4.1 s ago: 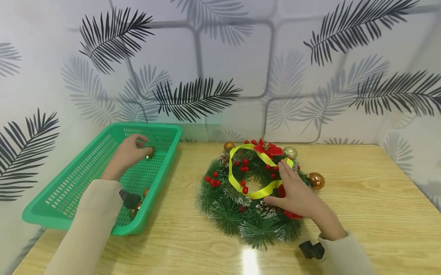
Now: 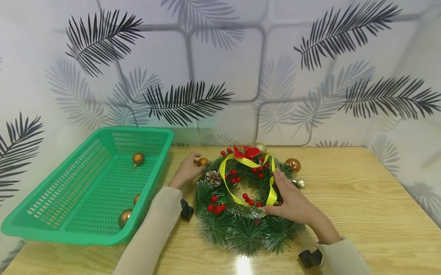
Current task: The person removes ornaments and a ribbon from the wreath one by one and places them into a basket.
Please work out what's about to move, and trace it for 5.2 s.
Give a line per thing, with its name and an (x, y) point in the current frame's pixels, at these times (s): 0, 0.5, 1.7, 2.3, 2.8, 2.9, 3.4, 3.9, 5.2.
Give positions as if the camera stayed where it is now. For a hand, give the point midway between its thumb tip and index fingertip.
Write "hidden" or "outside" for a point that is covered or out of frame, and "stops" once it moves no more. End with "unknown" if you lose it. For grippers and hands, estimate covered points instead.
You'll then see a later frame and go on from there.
small orange glitter bauble: (203, 163) (203, 163) (199, 158) (201, 156) (202, 153) (202, 153) (202, 150) (201, 145) (173, 138)
left hand: (206, 158) (206, 160) (205, 156) (206, 153) (207, 152) (207, 151) (207, 149) (205, 144) (179, 137)
right hand: (266, 184) (266, 175) unknown

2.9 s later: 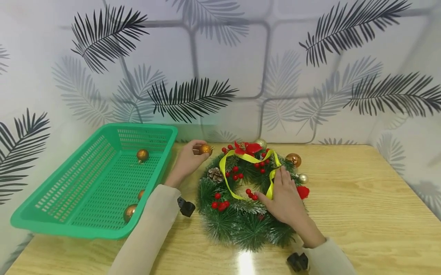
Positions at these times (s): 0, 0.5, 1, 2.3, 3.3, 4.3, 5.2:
small orange glitter bauble: (205, 150) (206, 147) (205, 142) (177, 135) (143, 139) (135, 154) (140, 170)
left hand: (210, 148) (211, 146) (209, 141) (183, 134) (153, 137) (147, 152) (153, 149)

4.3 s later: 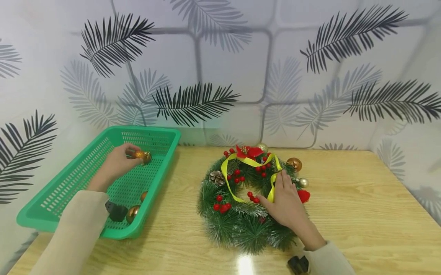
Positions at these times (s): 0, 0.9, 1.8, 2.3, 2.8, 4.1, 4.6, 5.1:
small orange glitter bauble: (139, 156) (143, 172) stops
pale gold glitter bauble: (262, 148) (262, 148) (262, 148) (262, 148) (262, 148) (253, 147) (225, 151) (206, 159)
shiny copper bauble: (294, 165) (294, 165) (294, 165) (294, 165) (294, 165) (288, 161) (262, 153) (237, 149)
left hand: (151, 154) (156, 151) (182, 139) (197, 145) (205, 150) (208, 153) stops

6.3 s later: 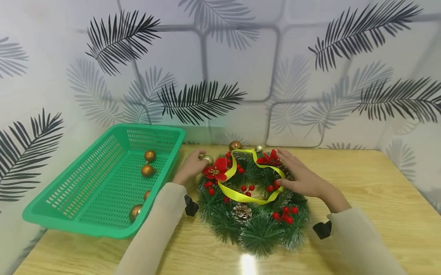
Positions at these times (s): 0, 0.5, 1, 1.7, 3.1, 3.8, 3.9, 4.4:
pale gold glitter bauble: (207, 160) (207, 160) (204, 159) (206, 153) (204, 139) (200, 133) (198, 134) (178, 129)
left hand: (210, 154) (211, 155) (210, 155) (211, 149) (210, 136) (206, 132) (204, 132) (185, 127)
right hand: (272, 164) (273, 177) unknown

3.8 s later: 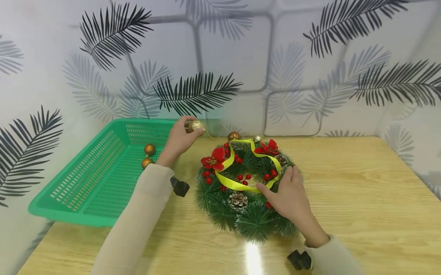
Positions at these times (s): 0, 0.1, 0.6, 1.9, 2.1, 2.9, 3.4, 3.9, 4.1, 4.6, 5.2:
pale gold glitter bauble: (197, 126) (195, 126) (175, 122) (142, 146) (142, 153) (147, 163) (157, 164) stops
shiny copper bauble: (234, 137) (234, 137) (232, 137) (218, 143) stops
left hand: (203, 125) (201, 125) (182, 120) (152, 142) (153, 148) (153, 154) (154, 153) (159, 150) (160, 146) (174, 136) (195, 138)
right hand: (273, 172) (272, 174) (272, 174) (276, 167) (276, 166) (277, 166) (279, 165) (283, 161) (281, 166) (268, 171) (267, 175)

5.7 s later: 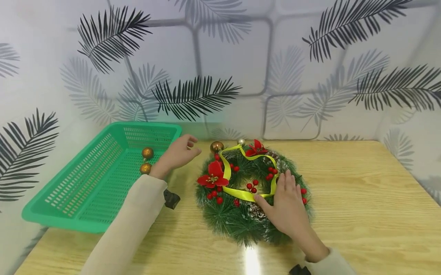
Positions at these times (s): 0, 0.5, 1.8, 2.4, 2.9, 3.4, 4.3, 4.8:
shiny copper bauble: (217, 147) (217, 147) (203, 157) (203, 156) (202, 157) (199, 155) (202, 150) (203, 148)

